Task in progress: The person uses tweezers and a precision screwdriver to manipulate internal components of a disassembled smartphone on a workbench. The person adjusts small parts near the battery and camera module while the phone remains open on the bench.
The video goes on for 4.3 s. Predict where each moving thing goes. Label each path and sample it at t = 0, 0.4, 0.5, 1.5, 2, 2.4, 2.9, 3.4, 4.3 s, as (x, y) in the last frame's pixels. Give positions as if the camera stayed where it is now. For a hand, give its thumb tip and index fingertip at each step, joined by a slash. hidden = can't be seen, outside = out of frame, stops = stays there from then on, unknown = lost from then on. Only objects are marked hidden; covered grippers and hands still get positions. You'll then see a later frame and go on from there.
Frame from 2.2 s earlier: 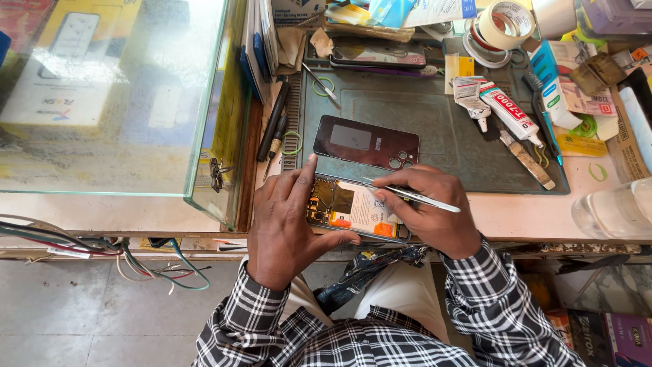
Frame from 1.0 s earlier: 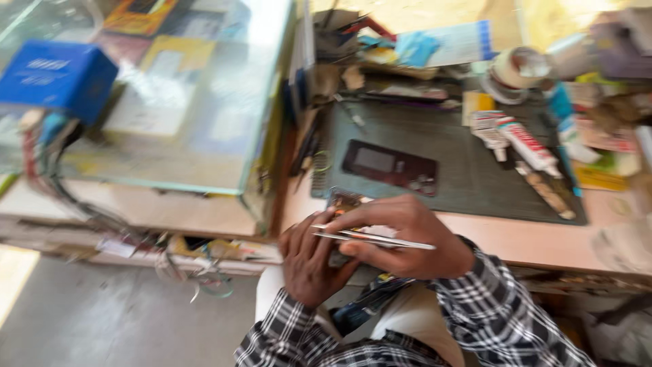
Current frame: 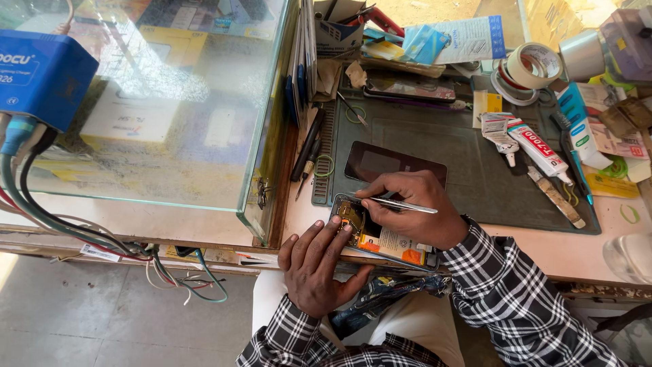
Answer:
silver metal tweezers: (395, 203) (396, 203) (390, 203) (382, 210) (389, 207) (376, 233) (373, 234) (378, 239) (463, 263)
opened smartphone with exposed battery: (383, 232) (383, 231) (381, 231) (377, 230) (379, 234) (373, 231) (368, 231) (368, 235) (384, 232)
left hand: (370, 264)/(346, 226) (370, 262)/(346, 226) (370, 262)/(347, 226) (367, 262)/(344, 225) (358, 266)/(338, 233) (347, 274)/(336, 248) (340, 266)/(337, 246) (340, 265)/(330, 243) (363, 262)/(338, 236)
right hand: (367, 206)/(362, 195) (366, 204)/(362, 195) (362, 204)/(360, 193) (351, 212)/(348, 204) (358, 211)/(356, 197) (346, 238)/(344, 226) (342, 238)/(340, 228) (349, 250)/(344, 242) (429, 271)/(424, 260)

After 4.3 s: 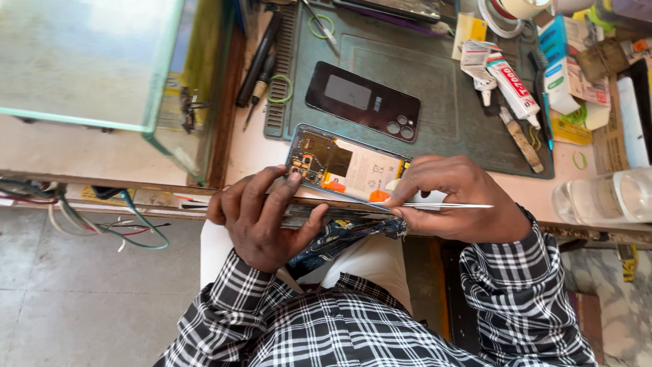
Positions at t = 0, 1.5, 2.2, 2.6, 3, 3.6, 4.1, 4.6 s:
silver metal tweezers: (440, 206) (484, 222) (462, 220) (456, 193) (454, 177) (474, 174) (467, 178) (472, 190)
opened smartphone with exposed battery: (351, 170) (372, 165) (370, 162) (368, 161) (370, 162) (369, 163) (372, 165) (374, 164)
left hand: (324, 205)/(296, 174) (387, 193)/(365, 124) (388, 191)/(356, 128) (386, 190)/(355, 125) (388, 190)/(357, 126) (389, 193)/(356, 127) (391, 194)/(357, 129) (389, 193)/(361, 124)
right hand: (400, 216)/(396, 203) (444, 215)/(447, 206) (431, 193)/(440, 185) (431, 170)/(436, 162) (421, 168)/(424, 157) (442, 160)/(442, 155) (433, 164)/(434, 160) (436, 174)/(440, 168)

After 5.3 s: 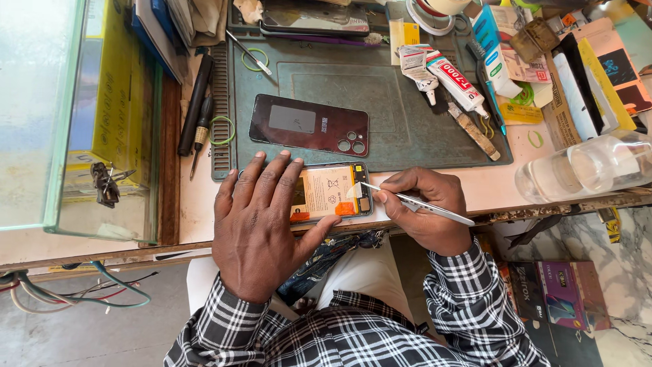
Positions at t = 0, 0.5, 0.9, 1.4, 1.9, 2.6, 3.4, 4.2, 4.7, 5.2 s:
silver metal tweezers: (421, 204) (418, 204) (415, 210) (405, 209) (429, 131) (424, 131) stops
left hand: (335, 218)/(294, 160) (337, 217)/(296, 161) (338, 217)/(296, 161) (345, 232)/(284, 145) (335, 230)/(280, 149) (320, 231)/(286, 168) (327, 227)/(296, 170) (328, 227)/(297, 171) (310, 243)/(269, 186) (285, 325)/(254, 276)
right hand: (380, 195)/(385, 192) (380, 194)/(387, 191) (378, 200)/(387, 194) (378, 198)/(385, 188) (423, 155)/(452, 176) (427, 144)/(439, 127) (426, 190)/(435, 194) (415, 189)/(427, 194) (407, 195)/(423, 209) (411, 202)/(424, 211)

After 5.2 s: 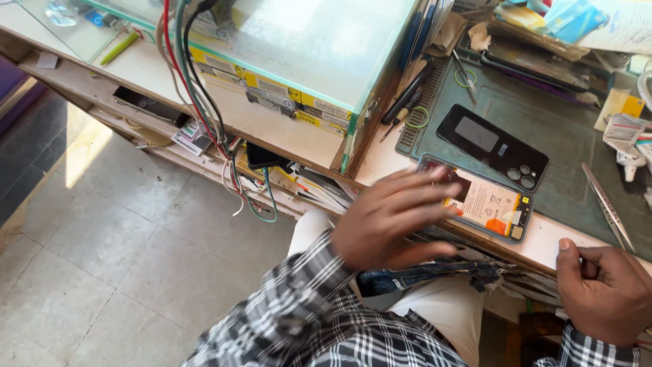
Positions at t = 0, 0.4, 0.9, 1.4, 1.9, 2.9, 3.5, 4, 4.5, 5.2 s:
grey precision screwdriver: hidden hidden hidden (343, 215) (560, 296) (605, 192) (598, 194) (599, 186) (603, 180) (608, 180)
left hand: (449, 254)/(450, 206) (155, 55)/(153, 56) (178, 55)/(167, 53) (357, 209)/(351, 204) (513, 306)/(537, 266) (480, 211)/(482, 141) (480, 212)/(481, 143) (475, 213)/(478, 146) (481, 213)/(480, 145) (484, 213)/(482, 145)
right hand: (569, 249)/(579, 265) (571, 246)/(580, 263) (576, 238)/(584, 261) (581, 252)/(587, 265) (521, 287)/(536, 258) (571, 195)/(645, 169) (565, 196)/(634, 172) (566, 188)/(623, 159) (572, 188)/(616, 157) (599, 192)/(642, 148)

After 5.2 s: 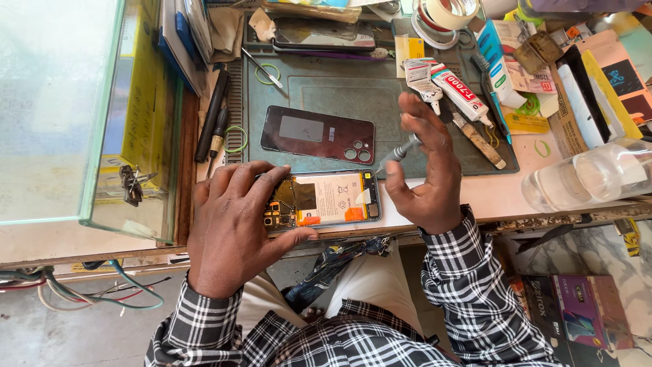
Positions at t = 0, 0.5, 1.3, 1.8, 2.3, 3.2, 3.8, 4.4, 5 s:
right hand: (402, 163)/(406, 118) (398, 161)/(413, 110) (397, 163)/(413, 112) (401, 164)/(408, 127) (397, 162)/(412, 121) (384, 170)/(405, 127) (379, 168)/(409, 129) (385, 165)/(405, 127) (388, 170)/(408, 123)

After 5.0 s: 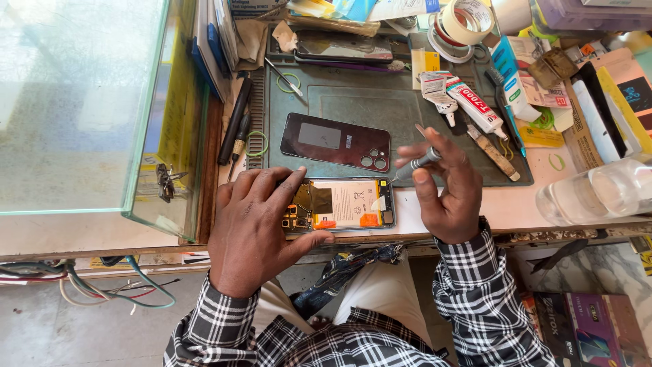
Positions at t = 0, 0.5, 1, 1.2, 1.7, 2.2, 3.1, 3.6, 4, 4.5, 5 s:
right hand: (408, 176)/(429, 132) (399, 177)/(429, 137) (397, 177)/(421, 134) (396, 178)/(425, 135) (397, 176)/(425, 134) (403, 173)/(438, 131) (398, 175)/(427, 134) (393, 181)/(423, 143) (393, 179)/(416, 139) (414, 172)/(425, 129) (415, 169)/(426, 126)

